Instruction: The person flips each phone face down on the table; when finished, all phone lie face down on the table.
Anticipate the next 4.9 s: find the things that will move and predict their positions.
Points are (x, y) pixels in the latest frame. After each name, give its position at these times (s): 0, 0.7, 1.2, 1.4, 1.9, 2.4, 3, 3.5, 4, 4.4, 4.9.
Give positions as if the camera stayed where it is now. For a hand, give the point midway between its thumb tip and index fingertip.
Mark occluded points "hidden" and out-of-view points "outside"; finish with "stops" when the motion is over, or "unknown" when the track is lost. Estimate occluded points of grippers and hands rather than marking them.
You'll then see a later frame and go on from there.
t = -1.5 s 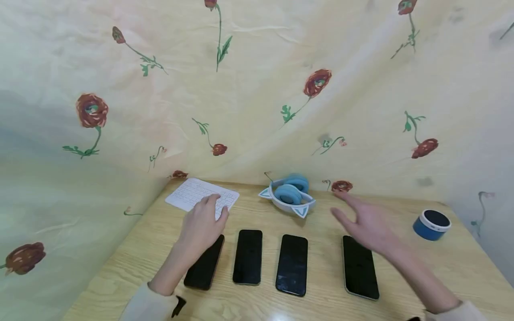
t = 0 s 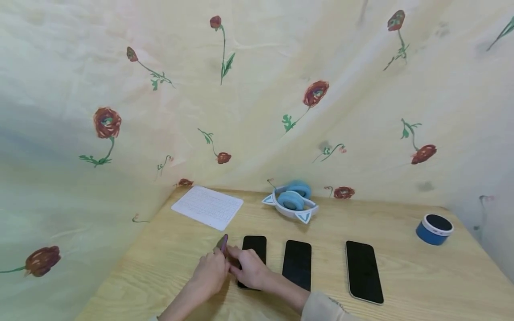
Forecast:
purple phone: (220, 251) (209, 264) (209, 266) stops
left hand: (231, 257) (215, 249) (217, 254) (227, 253) (268, 251) (273, 268) (268, 259) (261, 256) (258, 260) (258, 261) (286, 261)
right hand: (233, 256) (224, 267) (222, 271) (239, 253) (274, 238) (275, 240) (275, 245) (267, 249) (263, 255) (262, 256) (284, 250)

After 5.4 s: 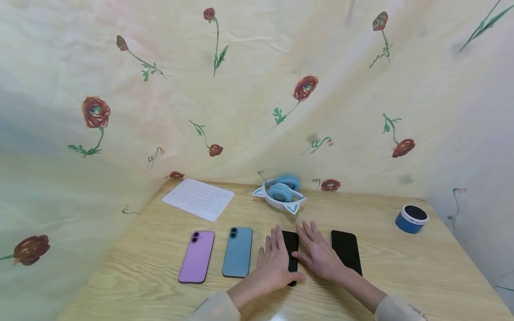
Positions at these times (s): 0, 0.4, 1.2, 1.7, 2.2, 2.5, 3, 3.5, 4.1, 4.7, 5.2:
black phone: (288, 256) (287, 253) (286, 250) (285, 244) (285, 241) (283, 246) (283, 251) stops
left hand: (301, 249) (302, 253) (301, 256) (301, 241) (291, 240) (293, 250) (292, 253) (318, 249) (365, 261) (367, 265) (360, 258)
right hand: (303, 239) (304, 240) (304, 241) (301, 233) (295, 236) (294, 238) (295, 238) (333, 224) (372, 239) (362, 242) (367, 242)

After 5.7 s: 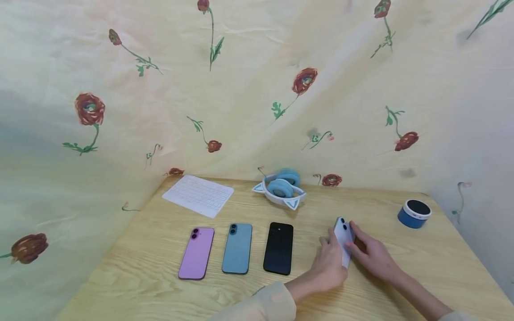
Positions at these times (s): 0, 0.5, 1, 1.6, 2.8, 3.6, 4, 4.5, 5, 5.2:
purple phone: (197, 252) (197, 252) (197, 252) (197, 252) (196, 247) (198, 245) (201, 243) (205, 248) (200, 249) (199, 249)
pale blue-white phone: (344, 242) (341, 250) stops
left hand: (348, 247) (351, 263) unknown
right hand: (357, 231) (352, 238) (345, 231) (256, 210) (216, 235) (216, 234) (216, 229) (214, 231) stops

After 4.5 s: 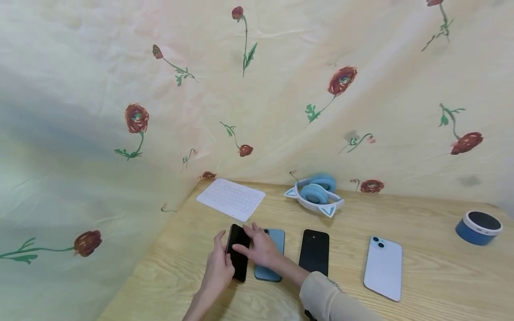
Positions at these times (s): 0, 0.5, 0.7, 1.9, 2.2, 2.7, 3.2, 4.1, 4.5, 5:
teal blue phone: (270, 254) (270, 254) (270, 254) (273, 253) (273, 252) (273, 247) (273, 242) (266, 249) (264, 252) (262, 252)
left hand: (234, 243) (235, 246) (235, 245) (283, 256) (281, 255) (283, 248) (281, 244) (273, 245) (269, 246) (294, 248)
right hand: (247, 235) (246, 238) (246, 239) (290, 242) unknown

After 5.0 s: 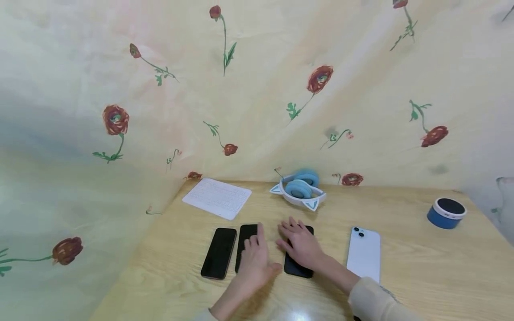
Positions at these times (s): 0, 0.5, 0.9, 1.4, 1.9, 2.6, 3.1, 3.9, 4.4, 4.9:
black phone: (300, 251) (302, 247) (301, 245) (298, 241) (299, 234) (284, 239) (284, 244) stops
pale blue-white phone: (364, 256) (364, 256) (364, 256) (364, 256) (364, 256) (364, 256) (364, 256) (366, 252) (365, 247) (357, 238)
left hand: (279, 243) (313, 248) (314, 250) (313, 243) (306, 238) (295, 237) (295, 237) (379, 260) (383, 255) (375, 247)
right hand: (285, 234) (308, 232) (310, 232) (310, 224) (306, 218) (296, 231) (295, 234) (374, 237) (380, 240) (373, 220)

